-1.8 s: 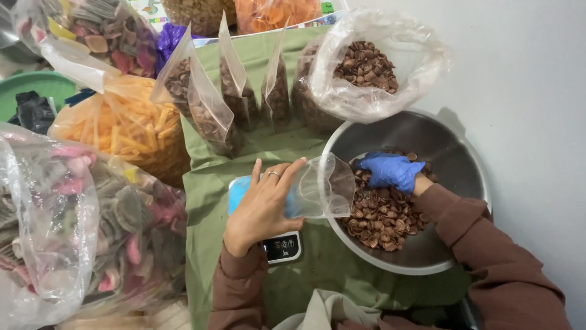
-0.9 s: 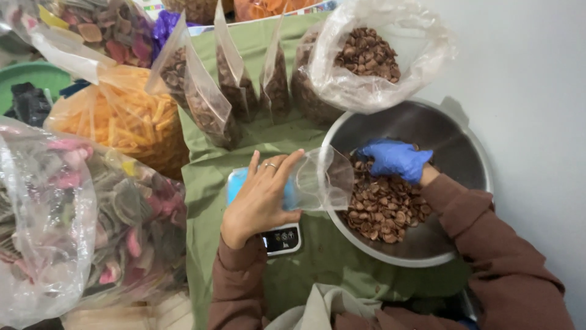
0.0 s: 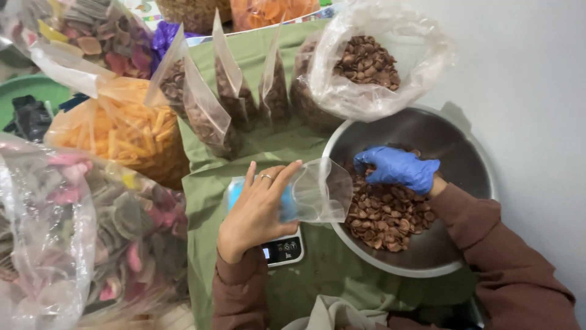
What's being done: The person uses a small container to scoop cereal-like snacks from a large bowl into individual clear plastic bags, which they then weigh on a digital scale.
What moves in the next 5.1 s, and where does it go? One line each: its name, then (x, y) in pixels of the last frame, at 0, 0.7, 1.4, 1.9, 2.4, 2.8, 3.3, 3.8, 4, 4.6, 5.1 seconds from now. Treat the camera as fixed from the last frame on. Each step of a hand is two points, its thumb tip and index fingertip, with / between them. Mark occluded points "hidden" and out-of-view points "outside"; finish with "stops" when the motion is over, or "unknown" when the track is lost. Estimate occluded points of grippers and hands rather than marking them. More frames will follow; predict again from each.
handful of brown cereal: (368, 171) (365, 169) (365, 171) (365, 172) (365, 172) (365, 163) (379, 154) (375, 166) (371, 172) (364, 173) (364, 176)
right hand: (363, 180)/(354, 169) (357, 185)/(348, 164) (358, 185)/(347, 165) (358, 186)/(349, 164) (357, 187)/(349, 166) (350, 180)/(343, 165) (374, 127)/(366, 132) (372, 136)/(370, 141) (371, 146)/(369, 155) (367, 152)/(362, 163) (363, 157)/(351, 165)

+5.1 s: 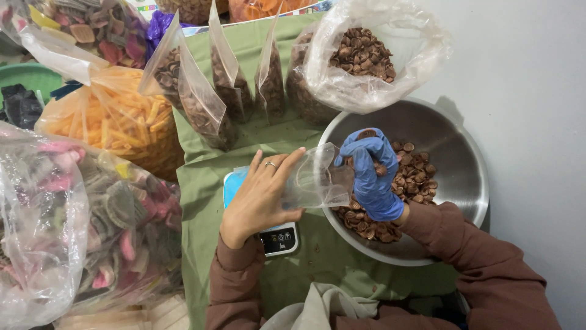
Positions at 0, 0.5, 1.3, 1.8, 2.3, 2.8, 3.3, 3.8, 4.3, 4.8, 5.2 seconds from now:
handful of brown cereal: (357, 162) (355, 163) (351, 168) (348, 171) (345, 175) hidden hidden hidden hidden hidden hidden
right hand: (357, 143)/(345, 152) (360, 144)/(349, 146) (353, 151)/(343, 157) (351, 152)/(342, 159) (353, 149)/(347, 169) (342, 152)/(346, 144) (342, 183)/(346, 142) (350, 184)/(343, 148) (347, 187)/(344, 150) stops

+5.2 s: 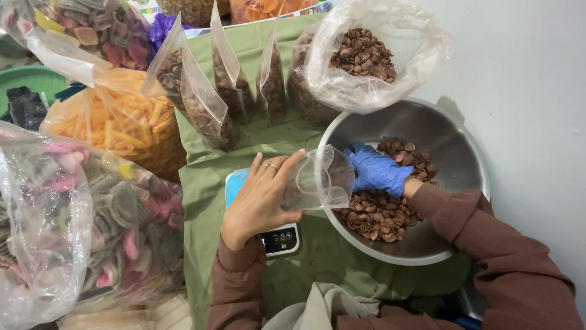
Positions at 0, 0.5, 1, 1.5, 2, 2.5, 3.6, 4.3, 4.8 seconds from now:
handful of brown cereal: hidden hidden (358, 170) (359, 168) (357, 156) (382, 151) (362, 165) (357, 168) (352, 170)
right hand: (345, 190)/(343, 152) (345, 187)/(346, 161) (355, 184)/(353, 171) (358, 182)/(355, 172) (352, 174)/(339, 155) (388, 129)/(365, 128) (373, 130)/(348, 145) (374, 138)/(348, 152) (371, 143)/(348, 157)

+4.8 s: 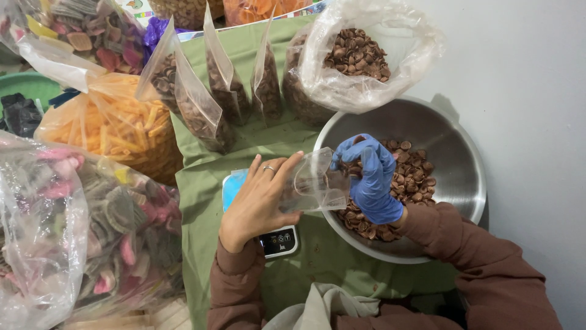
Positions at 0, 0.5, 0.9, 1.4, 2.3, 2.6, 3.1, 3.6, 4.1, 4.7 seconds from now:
handful of brown cereal: (348, 171) (333, 176) (329, 177) (328, 178) hidden hidden hidden hidden hidden hidden
handful of brown cereal: hidden hidden hidden hidden hidden hidden hidden (354, 156) (357, 149) (371, 140)
right hand: (367, 143)/(344, 157) (356, 157)/(340, 164) (356, 160)/(341, 168) (368, 166)/(338, 178) (332, 212)/(329, 184) (344, 188)/(337, 149) (347, 180)/(348, 169) (339, 173)/(332, 157) (345, 163)/(340, 145) (375, 118)/(361, 117)

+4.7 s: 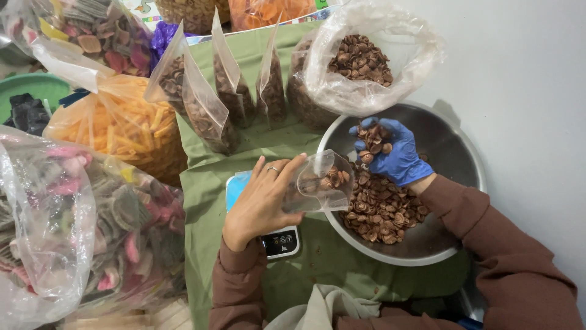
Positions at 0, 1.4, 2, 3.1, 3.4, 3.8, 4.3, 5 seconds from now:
handful of brown cereal: (373, 142) (368, 162) (353, 170) (347, 176) (346, 177) (346, 178) stops
left hand: (299, 219)/(303, 158) (299, 219)/(303, 157) (300, 219)/(305, 158) (301, 220)/(305, 159) (301, 220)/(306, 158) (301, 221)/(306, 158) (302, 222)/(306, 154) (306, 216)/(318, 153)
right hand: (378, 120)/(364, 120) (377, 131)/(367, 141) (355, 148)/(345, 157) (348, 158)/(339, 162) (352, 160)/(340, 165) (356, 158)/(340, 161) (356, 174)/(341, 169) (366, 186)/(345, 163)

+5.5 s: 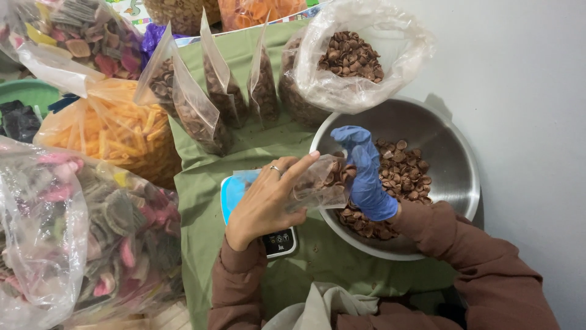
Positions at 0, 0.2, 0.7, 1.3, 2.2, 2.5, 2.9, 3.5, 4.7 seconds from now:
clear plastic zip bag: (300, 186) (301, 186) (303, 184) (309, 185) (282, 172) (292, 175) (283, 173) (286, 176) (297, 184)
left hand: (301, 211)/(313, 154) (301, 212)/(316, 155) (304, 207)/(315, 156) (304, 208)/(312, 157) (298, 207)/(270, 131) (296, 207)/(290, 140) (275, 203)/(267, 140) (281, 206)/(283, 141) (296, 209)/(308, 148)
right hand: (346, 142)/(331, 142) (346, 143)/(333, 129) (356, 136)/(337, 130) (360, 130)/(337, 131) (333, 226)/(322, 189) (334, 186)/(331, 162) (384, 221)/(379, 222) (354, 199)/(346, 149) (356, 195)/(341, 158)

